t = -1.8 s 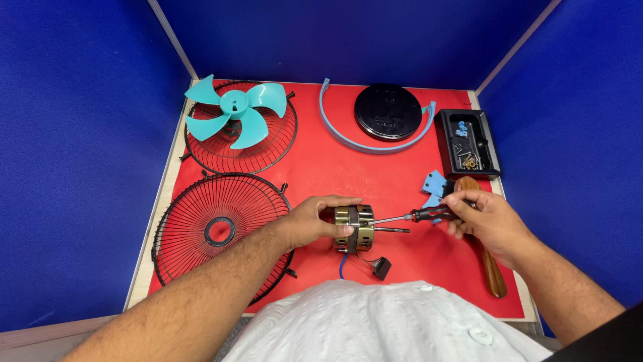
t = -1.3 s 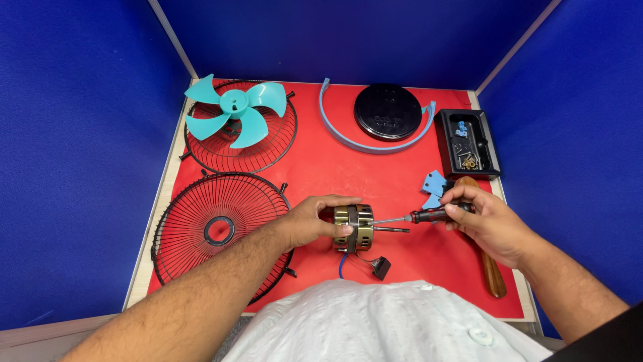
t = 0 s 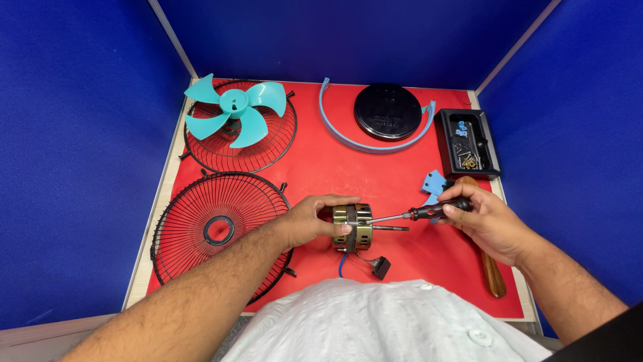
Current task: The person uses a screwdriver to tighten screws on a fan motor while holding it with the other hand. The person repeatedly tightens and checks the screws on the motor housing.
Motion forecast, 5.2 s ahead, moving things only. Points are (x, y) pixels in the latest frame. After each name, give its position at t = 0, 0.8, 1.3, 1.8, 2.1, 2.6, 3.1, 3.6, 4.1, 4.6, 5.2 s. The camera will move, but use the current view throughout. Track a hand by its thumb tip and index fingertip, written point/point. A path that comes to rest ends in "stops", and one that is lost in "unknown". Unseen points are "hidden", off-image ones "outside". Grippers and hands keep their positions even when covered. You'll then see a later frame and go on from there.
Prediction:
right hand: (446, 206)/(440, 200) (444, 217)/(438, 204) (447, 201)/(435, 212) (451, 194)/(441, 192) (451, 183)/(445, 214) (451, 194)/(445, 202) (450, 194)/(442, 196) (453, 201)/(445, 196) (451, 188)/(432, 211) (451, 198)/(444, 209) (452, 201)/(444, 205)

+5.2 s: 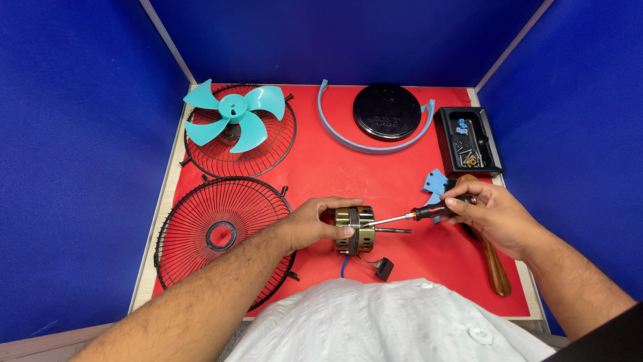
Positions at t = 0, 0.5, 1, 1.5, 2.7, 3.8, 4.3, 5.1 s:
brass-colored fan motor: (355, 229) (355, 230) (354, 229) (353, 228) (352, 224) (353, 222) (354, 203) (343, 211)
dark-handled screwdriver: (419, 213) (420, 214) (416, 219) (413, 221) (416, 191) (379, 195) stops
left hand: (353, 235)/(362, 202) (353, 234)/(363, 203) (352, 234)/(360, 203) (351, 232)/(360, 201) (351, 231)/(355, 198) (351, 247)/(349, 207) (334, 222)/(347, 183) (343, 240)/(336, 193)
right hand: (452, 200)/(445, 203) (449, 202)/(446, 199) (443, 219)/(439, 209) (438, 228)/(431, 217) (442, 202)/(436, 197) (364, 242)/(364, 206) (358, 231)/(365, 184) (354, 239)/(355, 190)

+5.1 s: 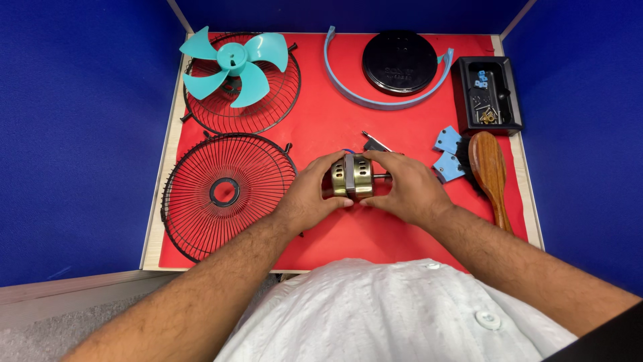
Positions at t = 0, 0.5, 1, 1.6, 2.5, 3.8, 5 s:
brass-colored fan motor: (352, 176) (342, 179) (355, 184) (355, 185) (350, 189) stops
left hand: (351, 206)/(344, 156) (341, 209)/(332, 170) (356, 217)/(342, 183) (362, 222)/(337, 164) (343, 225)/(329, 177) stops
right hand: (362, 206)/(366, 153) (361, 180)/(356, 175) (368, 186)/(365, 176) (367, 188)/(363, 177) (489, 125)/(488, 122) (484, 133)/(483, 128) (418, 156)/(416, 148)

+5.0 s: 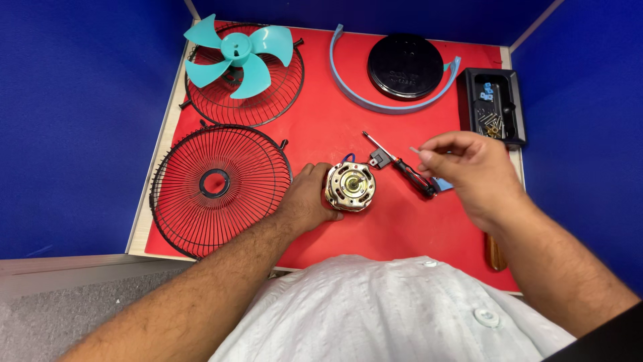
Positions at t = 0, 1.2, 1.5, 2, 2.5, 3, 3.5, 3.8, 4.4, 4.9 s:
brass-colored fan motor: (350, 186) (375, 190) (377, 190) (387, 184) (397, 184) (388, 176) (382, 175) (378, 175) stops
small silver screw: (415, 151) hidden hidden (398, 195) (403, 194) (406, 193) (400, 190) (394, 194) (391, 193) (401, 195)
left hand: (339, 221)/(331, 172) (337, 205)/(349, 185) (347, 198)/(357, 187) (364, 189)/(370, 179) (380, 205)/(380, 163) (389, 203)/(372, 165) (381, 203)/(366, 163) (377, 203)/(361, 163) (371, 204)/(355, 167) (371, 206)/(356, 163)
right hand: (426, 155)/(425, 147) (363, 216)/(363, 208) (369, 214)/(371, 205) (404, 197)/(408, 190) (419, 203)/(425, 197) (414, 192)/(421, 191) (407, 188)/(414, 185) (402, 194)/(403, 189) (397, 194)/(402, 190) (406, 201)/(411, 204)

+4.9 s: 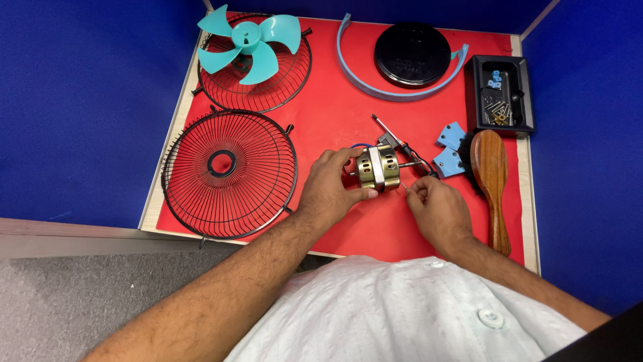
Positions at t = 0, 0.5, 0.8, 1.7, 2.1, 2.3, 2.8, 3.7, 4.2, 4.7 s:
brass-colored fan motor: (378, 168) (381, 164) (379, 162) (378, 163) (381, 163) (383, 164) (383, 165) (377, 165) (363, 177) (366, 193)
small silver screw: (405, 186) (398, 180) (396, 181) (392, 182) hidden hidden hidden hidden hidden hidden
left hand: (374, 196)/(359, 152) (371, 191)/(367, 151) (371, 191)/(364, 151) (371, 191)/(365, 152) (375, 191)/(367, 154) (375, 192)/(368, 155) (374, 194)/(366, 155) (368, 192)/(360, 150) (357, 172)/(352, 158) (340, 174)/(332, 144)
right hand: (410, 192)/(415, 195) (408, 181)/(409, 174) (405, 179)/(407, 173) (400, 181)/(403, 177) (401, 178)/(400, 175) (401, 181)/(400, 188) (408, 198)/(403, 183) (429, 179)/(419, 173) (504, 122)/(500, 120) (496, 125)/(498, 120)

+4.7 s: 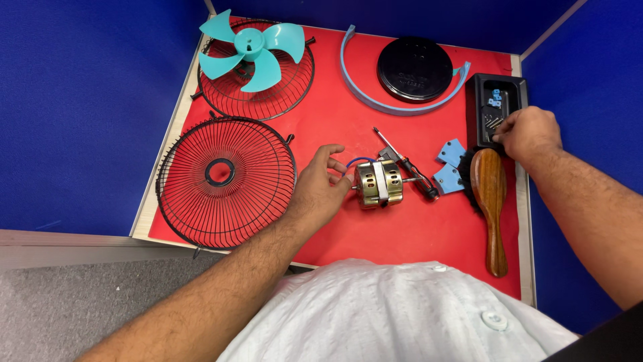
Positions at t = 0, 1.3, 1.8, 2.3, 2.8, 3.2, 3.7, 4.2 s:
small silver bolt: hidden (439, 142) (411, 160) (408, 164) (403, 156) (407, 168) (404, 176) (382, 181)
left hand: (347, 180)/(340, 150) (357, 171)/(356, 158) (395, 170)/(396, 146) (406, 174)/(408, 159) (402, 163)/(406, 147) (403, 175)/(402, 162) (351, 177)/(352, 173) (360, 182)/(360, 178)
right hand: (496, 139)/(499, 134) (451, 140)/(454, 133) (422, 161)/(411, 165) (416, 162)/(404, 168) (425, 161)/(409, 163) (413, 168)/(406, 175) (414, 177)/(409, 175) (389, 182)/(388, 181)

